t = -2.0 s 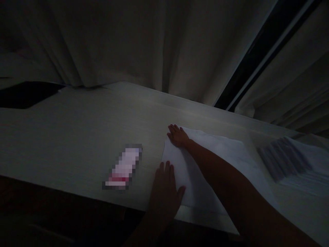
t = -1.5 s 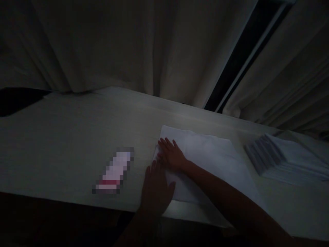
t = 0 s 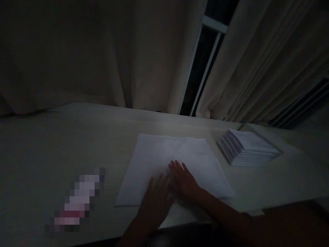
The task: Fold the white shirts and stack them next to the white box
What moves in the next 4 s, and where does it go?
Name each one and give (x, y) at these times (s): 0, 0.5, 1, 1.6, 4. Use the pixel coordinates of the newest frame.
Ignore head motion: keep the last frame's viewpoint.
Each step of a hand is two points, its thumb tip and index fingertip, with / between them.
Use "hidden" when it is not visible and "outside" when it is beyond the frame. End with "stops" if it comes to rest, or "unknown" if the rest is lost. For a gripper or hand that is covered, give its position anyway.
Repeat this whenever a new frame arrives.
left hand: (174, 199)/(176, 182) (208, 222)/(207, 192) (204, 226)/(204, 194) (200, 218)/(204, 194) (244, 206)/(238, 184)
right hand: (170, 182)/(169, 165) (186, 188)/(184, 173) (181, 143)/(184, 138) (201, 180)/(201, 167) (211, 134)/(210, 136)

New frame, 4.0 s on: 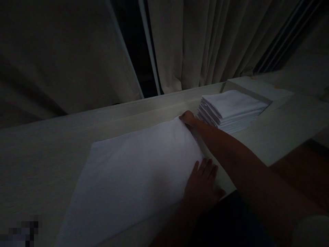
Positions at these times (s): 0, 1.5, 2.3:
white shirt: (139, 173) (133, 203) (133, 203)
left hand: (227, 194)/(218, 166) outside/(136, 222) outside
right hand: (182, 112)/(183, 114) (185, 223)/(192, 189) (208, 197)/(212, 176)

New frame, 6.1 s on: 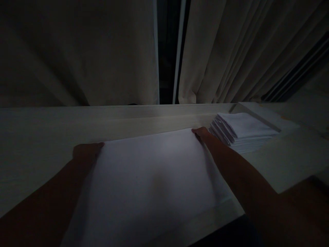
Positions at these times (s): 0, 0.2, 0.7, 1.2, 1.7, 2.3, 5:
white shirt: hidden (153, 183) (152, 170) (152, 170) (152, 170) (152, 170) (155, 189)

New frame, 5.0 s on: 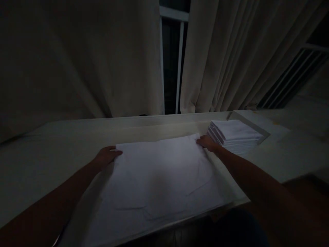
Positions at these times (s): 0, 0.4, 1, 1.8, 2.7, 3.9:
right hand: (198, 141)/(200, 143) (194, 143)/(195, 139) (188, 214)/(184, 208) (170, 213)/(170, 212) (220, 204)/(217, 200) (148, 185)/(146, 179)

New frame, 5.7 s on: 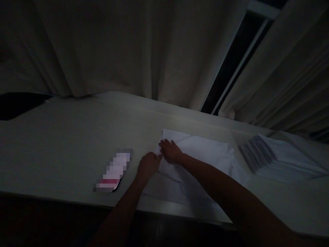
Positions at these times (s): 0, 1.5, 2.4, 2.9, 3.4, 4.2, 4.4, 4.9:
white shirt: (195, 168) (194, 166) (194, 166) (194, 166) (194, 166) (194, 166) (197, 165) (196, 160)
left hand: (162, 156)/(158, 161) (167, 168)/(159, 155) (170, 165)/(167, 152) (170, 164)/(165, 152) (179, 138)/(173, 131) (177, 138)/(170, 130) (183, 137)/(176, 129) (230, 153)/(232, 151)
right hand: (161, 150)/(159, 144) (157, 138)/(160, 131) (169, 149)/(169, 139) (174, 163)/(174, 151) (180, 139)/(182, 133) (235, 151)/(236, 146) (254, 167)/(251, 161) (244, 167)/(243, 168)

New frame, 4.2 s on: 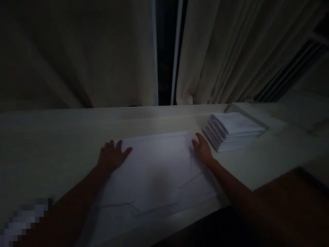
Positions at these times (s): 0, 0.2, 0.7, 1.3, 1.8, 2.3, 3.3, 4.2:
white shirt: (154, 175) (156, 175) (157, 167) (160, 169) (160, 168) (160, 167) (157, 163) (160, 162)
left hand: (129, 150)/(119, 142) (135, 145)/(126, 138) (192, 143)/(194, 140) (198, 148)/(199, 149) (200, 148)/(203, 150) (199, 142)/(204, 144) (192, 135)/(189, 135) unknown
right hand: (194, 140)/(196, 134) (213, 150)/(211, 144) (205, 154)/(206, 154) (205, 151)/(202, 156) (202, 155)/(205, 152) unknown

